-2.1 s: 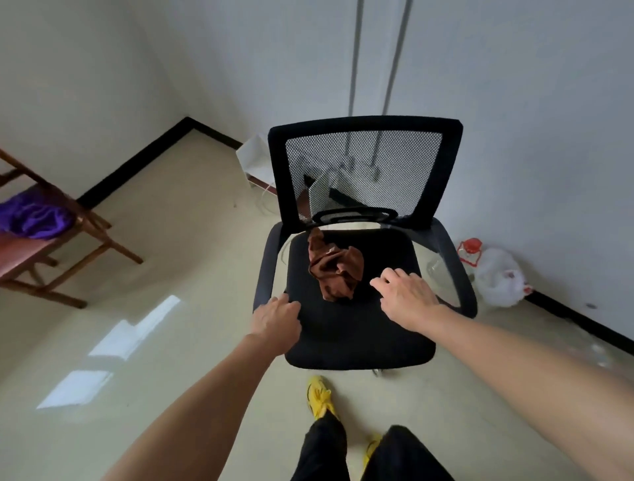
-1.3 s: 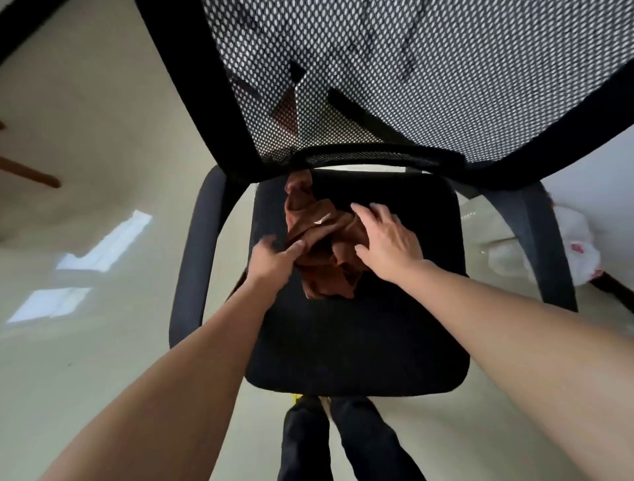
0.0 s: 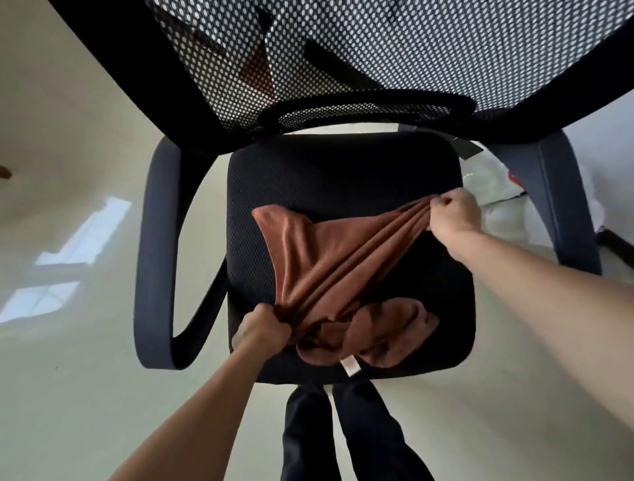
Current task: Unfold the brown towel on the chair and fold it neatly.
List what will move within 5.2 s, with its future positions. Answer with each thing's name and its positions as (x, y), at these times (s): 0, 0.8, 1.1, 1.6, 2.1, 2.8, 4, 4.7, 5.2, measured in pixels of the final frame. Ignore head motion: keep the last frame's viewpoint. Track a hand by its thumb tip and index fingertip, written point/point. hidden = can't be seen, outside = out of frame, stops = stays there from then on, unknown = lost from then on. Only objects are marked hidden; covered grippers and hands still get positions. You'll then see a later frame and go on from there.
brown towel: (347, 278) (366, 248) (368, 257) (365, 232) (359, 241) (356, 264) (359, 256) (360, 261) (366, 264)
left hand: (286, 330)/(278, 321) (283, 227)/(279, 231) (276, 237)/(273, 252) (268, 171)/(268, 196) (294, 277)/(286, 256) (283, 190)/(271, 197) (332, 299)/(335, 319) (299, 263)/(287, 289) (298, 322)/(307, 323)
right hand: (435, 197)/(435, 204) (424, 242)/(442, 234) (400, 209)/(426, 210) (438, 184)/(451, 187) (415, 273)/(415, 273) (415, 181)/(424, 176) (391, 302)/(398, 324) (448, 256)/(440, 262) (435, 281)/(434, 277)

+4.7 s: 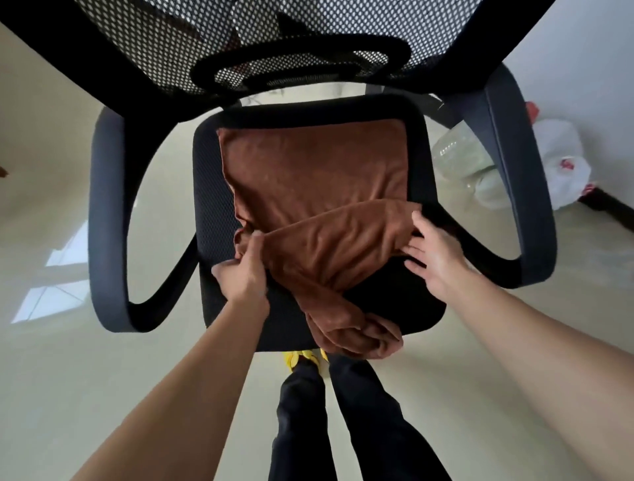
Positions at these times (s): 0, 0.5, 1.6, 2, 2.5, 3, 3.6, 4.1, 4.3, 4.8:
brown towel: (319, 223) (323, 224) (311, 196) (312, 206) (317, 275) (318, 399) (322, 428) (319, 367) (323, 309) (326, 244)
left hand: (257, 227)/(253, 257) (262, 286)/(271, 287) (230, 244)/(234, 253) (247, 282)/(256, 285) (220, 363)/(227, 377) outside outside (190, 423)/(196, 419) (210, 346)/(202, 329) (212, 183)/(215, 194)
right hand: (410, 214)/(404, 223) (395, 239)/(395, 235) (340, 204)/(339, 213) (315, 263)/(320, 270) (416, 328)/(415, 338) outside outside (472, 398)/(461, 373) (439, 290)/(439, 272) (423, 151)/(425, 160)

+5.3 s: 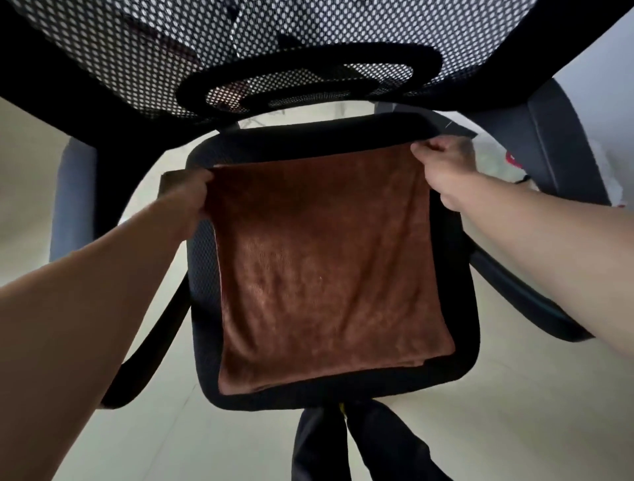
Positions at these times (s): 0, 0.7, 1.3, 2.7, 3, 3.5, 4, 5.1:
brown towel: (327, 266) (326, 263) (327, 266) (329, 275) (331, 275) (333, 285) (327, 240) (322, 226)
left hand: (218, 174)/(220, 178) (273, 268)/(267, 252) (241, 374)/(236, 383) (253, 384)/(245, 405) (250, 405)/(241, 410) (203, 391)/(201, 380) (198, 215)/(205, 216) (261, 262)/(260, 259)
right hand: (412, 139)/(412, 144) (381, 253)/(385, 245) (443, 325)/(449, 332) (435, 366)/(452, 383) (435, 377)/(447, 384) (472, 353)/(482, 347) (439, 173)/(437, 173) (388, 228)/(388, 224)

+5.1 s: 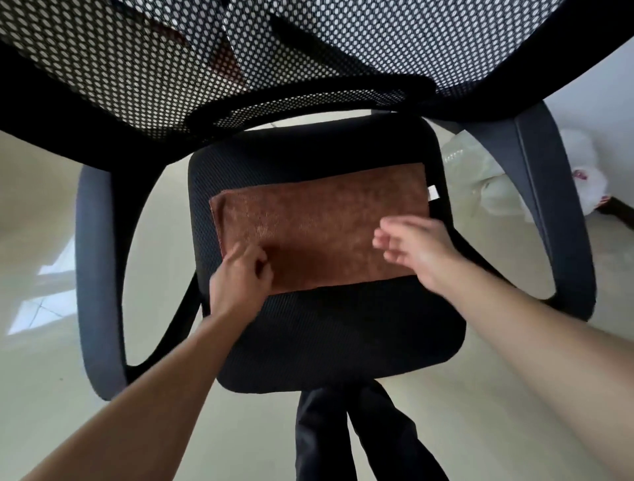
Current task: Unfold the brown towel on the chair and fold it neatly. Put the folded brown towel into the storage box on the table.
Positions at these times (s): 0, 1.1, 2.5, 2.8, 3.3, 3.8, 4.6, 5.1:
brown towel: (322, 228) (334, 231) (289, 248) (292, 247) (292, 248) (346, 267) (312, 280) (314, 288)
left hand: (265, 263)/(264, 260) (270, 291)/(252, 196) (271, 271)/(264, 214) (265, 302)/(247, 207) (266, 294)/(249, 212) (311, 233)/(316, 241) (282, 245)/(278, 237) (297, 269)/(300, 210)
right hand: (383, 230)/(383, 226) (402, 212)/(414, 208) (321, 202)/(312, 197) (338, 221)/(333, 216) (327, 251)/(345, 238) (361, 278)/(368, 252) (314, 346)/(313, 319) (333, 319)/(353, 309)

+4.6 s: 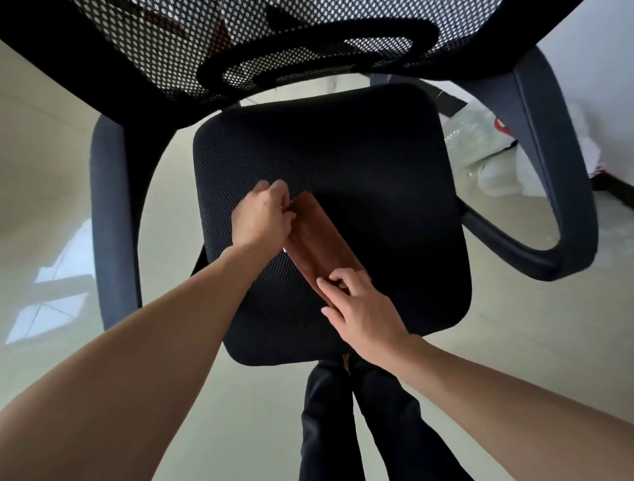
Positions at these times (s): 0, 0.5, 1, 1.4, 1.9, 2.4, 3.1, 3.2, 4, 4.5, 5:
brown towel: (320, 246) (323, 253) (350, 302) (593, 475) outside hidden hidden outside outside outside outside
left hand: (289, 212)/(285, 204) (304, 235)/(305, 178) (300, 306)/(299, 284) (507, 467)/(526, 440) unknown
right hand: (324, 310)/(322, 284) (342, 283)/(362, 273) (386, 321)/(392, 293) outside unknown

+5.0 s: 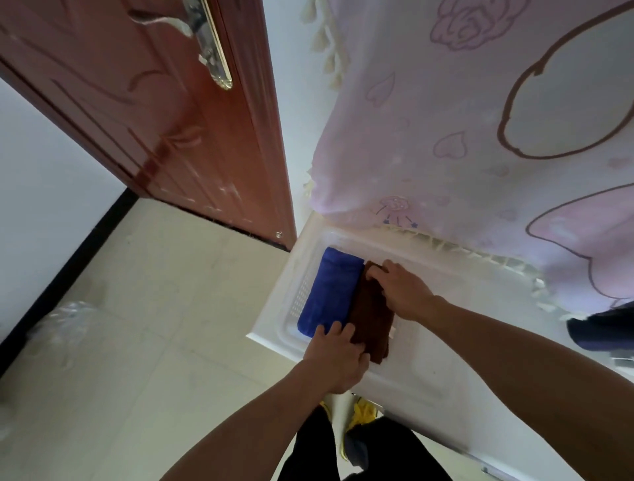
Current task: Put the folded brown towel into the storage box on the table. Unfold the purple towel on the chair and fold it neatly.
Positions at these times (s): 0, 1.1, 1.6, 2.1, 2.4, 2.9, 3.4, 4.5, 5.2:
right hand: (385, 294)/(369, 275) outside unknown

